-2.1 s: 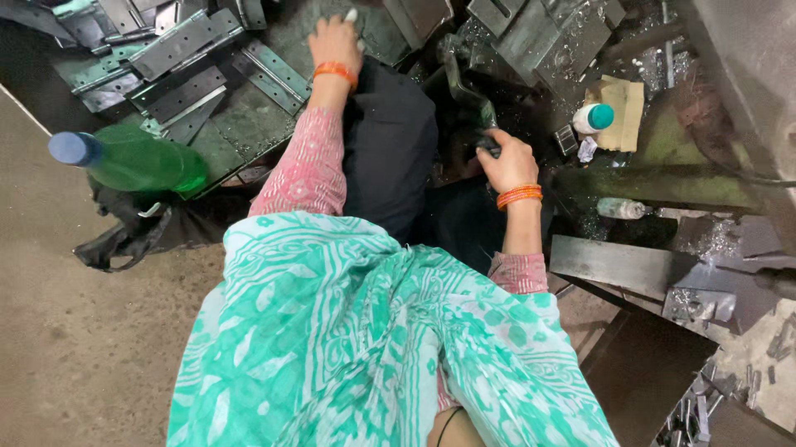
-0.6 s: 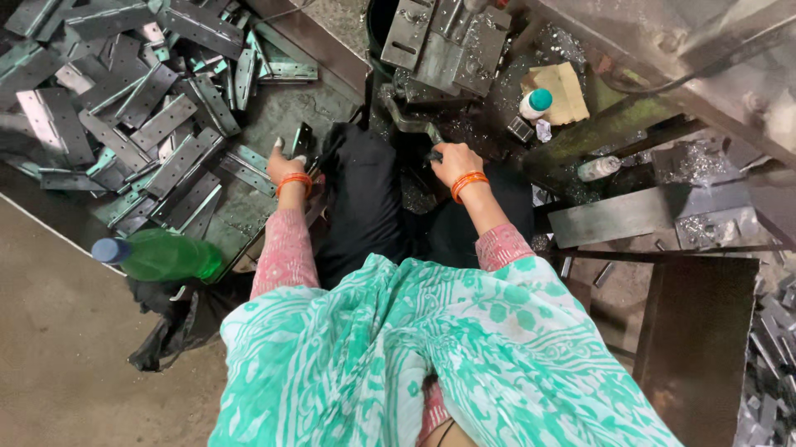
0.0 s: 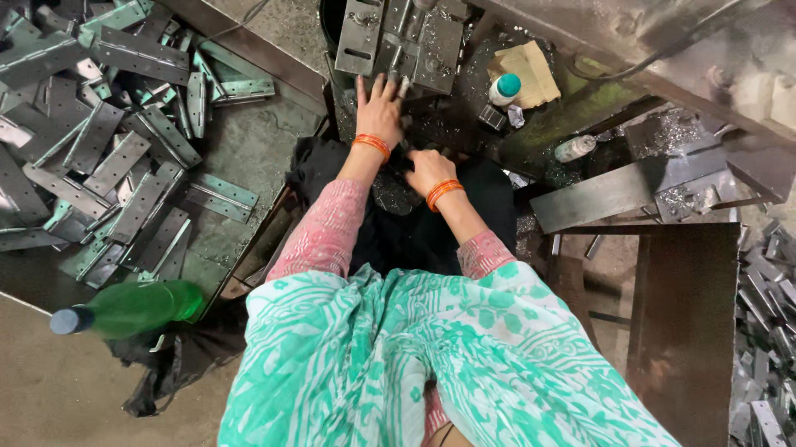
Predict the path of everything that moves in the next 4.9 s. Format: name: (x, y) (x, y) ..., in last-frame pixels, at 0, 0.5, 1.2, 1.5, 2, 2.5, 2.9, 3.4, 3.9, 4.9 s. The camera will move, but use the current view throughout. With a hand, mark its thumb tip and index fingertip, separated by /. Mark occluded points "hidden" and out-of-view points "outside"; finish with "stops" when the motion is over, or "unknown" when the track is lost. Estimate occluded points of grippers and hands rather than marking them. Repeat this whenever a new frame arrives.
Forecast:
metal crank lever with black grip: (403, 147) (400, 141) (403, 150) (407, 158) (406, 167) (410, 146) (410, 166) (411, 143) (411, 161) (411, 148)
steel hinge: (396, 60) (393, 54) (403, 43) (405, 52) (405, 56) (404, 49) (407, 39) (410, 33) (409, 45) (406, 43)
left hand: (409, 108)/(401, 68) (408, 108)/(410, 62) (415, 97)/(408, 57) (400, 97)/(397, 76) (401, 89)/(398, 74) (402, 75)/(397, 61) (407, 63)/(401, 47) (407, 56)/(405, 47) stops
right hand: (404, 171)/(404, 154) (393, 164)/(394, 150) (410, 192)/(401, 165) (410, 205)/(407, 175) (407, 206)/(404, 182) (415, 182)/(418, 161) (409, 207)/(406, 185) (420, 184)/(423, 163) (413, 201)/(411, 182) (418, 186)/(420, 165)

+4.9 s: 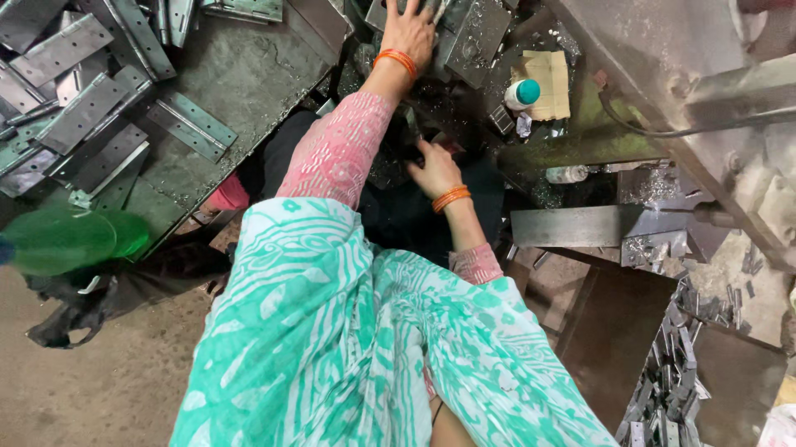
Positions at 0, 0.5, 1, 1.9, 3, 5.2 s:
metal crank lever with black grip: (412, 124) (406, 144) (411, 123) stops
steel hinge: (442, 10) (442, 11) (443, 12) (422, 82) (432, 28) hidden
right hand: (408, 165)/(415, 144) (391, 183)/(393, 164) (406, 164)/(413, 143) (431, 121)/(444, 102) (417, 122)/(425, 95) (410, 166)/(418, 144)

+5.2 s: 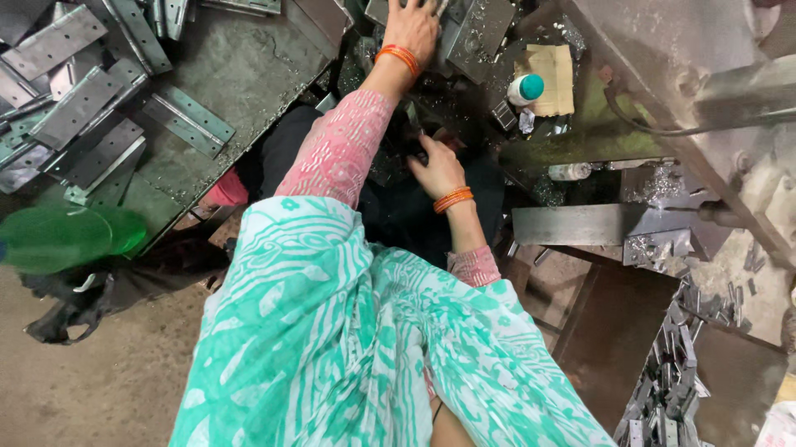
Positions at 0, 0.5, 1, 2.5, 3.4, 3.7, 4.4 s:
metal crank lever with black grip: (413, 122) (407, 137) (414, 101) (406, 111) (409, 119) (403, 137) (404, 139)
steel hinge: hidden hidden hidden (355, 16) (436, 18) (440, 18) (443, 7)
right hand: (410, 162)/(419, 139) (392, 177)/(395, 156) (419, 149)/(422, 128) (404, 162)/(408, 140) (403, 166)/(413, 141) (388, 180)/(392, 154) (387, 179)/(391, 156)

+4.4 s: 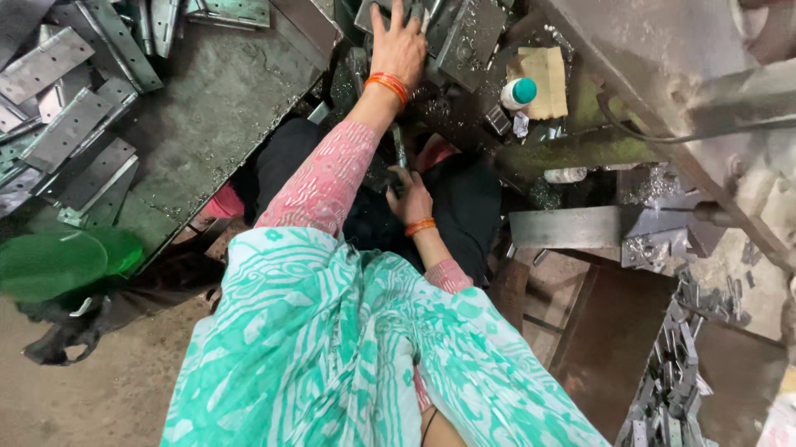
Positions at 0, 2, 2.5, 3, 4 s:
metal crank lever with black grip: (399, 147) (405, 126) (405, 126) (410, 132) (406, 124)
steel hinge: (434, 15) hidden (420, 41) (428, 76) (427, 34)
right hand: (383, 187)/(387, 163) (400, 171)/(403, 144) (399, 166)/(407, 141) (447, 101)/(452, 86) (409, 149)/(416, 124)

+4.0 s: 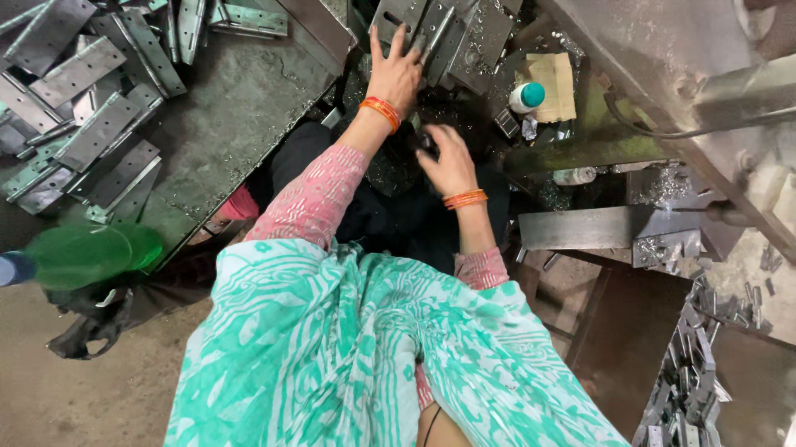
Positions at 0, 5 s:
right hand: (419, 151)/(425, 126) (431, 169)/(434, 144)

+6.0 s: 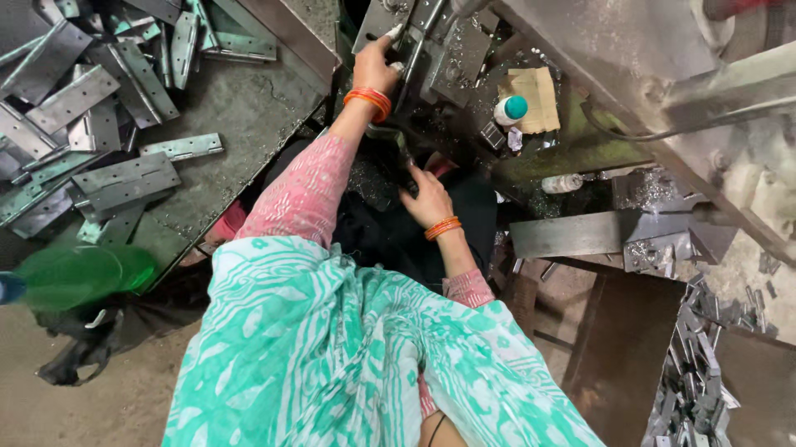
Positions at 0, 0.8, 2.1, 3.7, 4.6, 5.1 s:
metal crank lever with black grip: (399, 140) (400, 139) (406, 151) (405, 160) (403, 154) (402, 144)
steel hinge: (417, 52) (420, 46) (422, 48) (429, 40) (419, 58) (413, 68)
left hand: (404, 57)/(402, 13) (396, 90)/(416, 59) (418, 67)/(414, 62) (426, 59)/(420, 47) unknown

